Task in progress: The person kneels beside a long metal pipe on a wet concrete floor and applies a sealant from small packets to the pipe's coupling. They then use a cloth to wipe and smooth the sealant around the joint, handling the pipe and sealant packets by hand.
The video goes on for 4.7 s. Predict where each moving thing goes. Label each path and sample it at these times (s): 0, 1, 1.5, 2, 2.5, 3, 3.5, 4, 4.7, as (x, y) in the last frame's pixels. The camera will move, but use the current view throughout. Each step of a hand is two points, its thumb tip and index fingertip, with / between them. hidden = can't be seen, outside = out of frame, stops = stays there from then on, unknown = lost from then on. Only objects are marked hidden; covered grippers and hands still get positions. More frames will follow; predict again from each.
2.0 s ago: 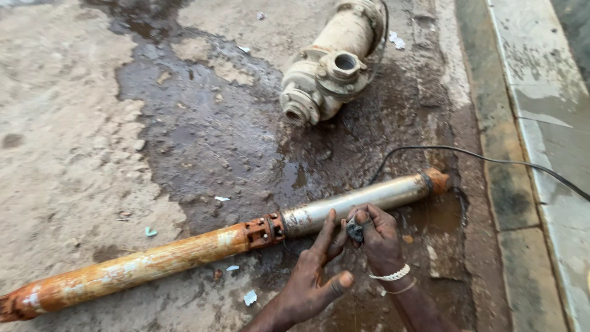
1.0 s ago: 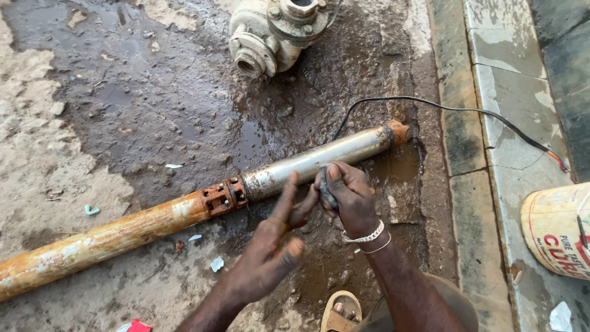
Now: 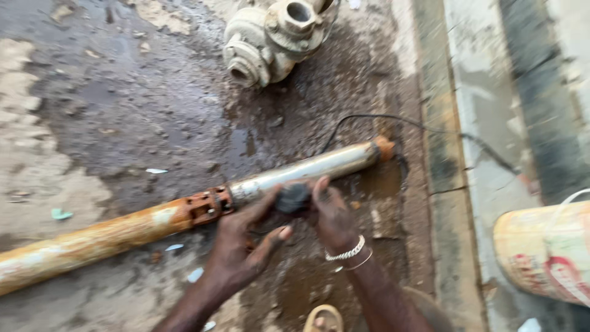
dark grey sealant putty lump: (293, 198) (306, 198) (276, 197) (252, 195) (265, 203) (269, 198) (249, 192) (247, 189) (275, 189)
left hand: (291, 230)/(279, 181) (304, 217)/(298, 191) (290, 208)/(276, 168) (265, 186)/(268, 202) (255, 182)/(278, 201) (270, 204)/(275, 196) (256, 187)/(261, 192) (259, 184)/(262, 184) (264, 187)/(267, 183)
right hand: (303, 193)/(308, 165) (345, 182)/(303, 204) (281, 236)/(284, 179) (293, 223)/(281, 179) (277, 238)/(267, 182) (284, 216)/(282, 181) (287, 209)/(297, 152) (270, 219)/(289, 150) (293, 202)/(282, 167)

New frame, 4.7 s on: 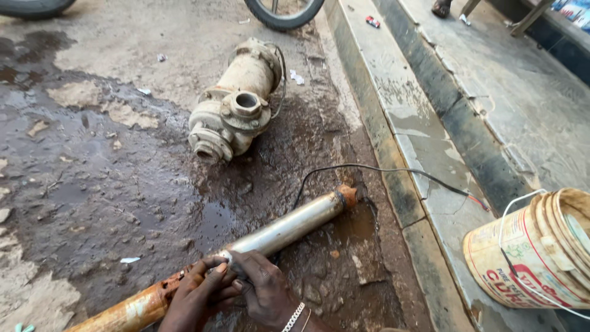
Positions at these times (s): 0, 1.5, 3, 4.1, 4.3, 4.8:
dark grey sealant putty lump: (230, 268) (244, 269) (188, 253) hidden hidden hidden
paint-stained white plastic cup: hidden hidden hidden (524, 251) (522, 255) (539, 259)
left hand: (221, 268)/(226, 263) (237, 275)/(241, 267) (176, 253)/(189, 249) (189, 271)/(186, 274) (187, 269)/(185, 271) (180, 279)/(182, 275)
right hand: (245, 279)/(230, 247) (260, 255)/(258, 262) (264, 259)/(258, 235) (540, 238)/(554, 243) (538, 240)/(551, 245) (547, 261)/(557, 264)

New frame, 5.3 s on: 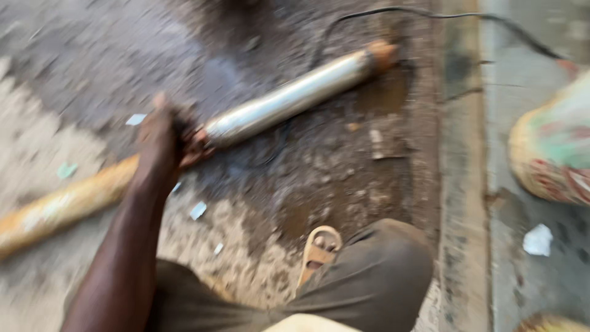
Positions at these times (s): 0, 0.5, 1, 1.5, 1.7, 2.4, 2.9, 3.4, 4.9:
dark grey sealant putty lump: (183, 124) (103, 165) hidden hidden hidden hidden hidden hidden (75, 166)
paint-stained white plastic cup: (564, 129) (334, 128) (348, 154) stops
black pump cable with coloured wire ends: (343, 18) (343, 18) (343, 18) (303, 142) (275, 167) (251, 216) (278, 251) (274, 263) (256, 206)
left hand: (160, 100)/(190, 120) (105, 143)/(113, 146) (188, 157)/(177, 136) (185, 148)/(183, 136) (186, 151)/(186, 136) (194, 157)/(206, 140) (183, 255)/(167, 247) (140, 230)/(138, 214) (86, 174)/(66, 150)
right hand: (511, 128)/(521, 120) (357, 149)/(364, 147) (312, 185)/(315, 167) (241, 192)/(251, 189) (198, 209)/(210, 211) (186, 317)/(181, 290) (258, 293)/(244, 278) (288, 237)/(266, 230) (243, 215)/(245, 210)

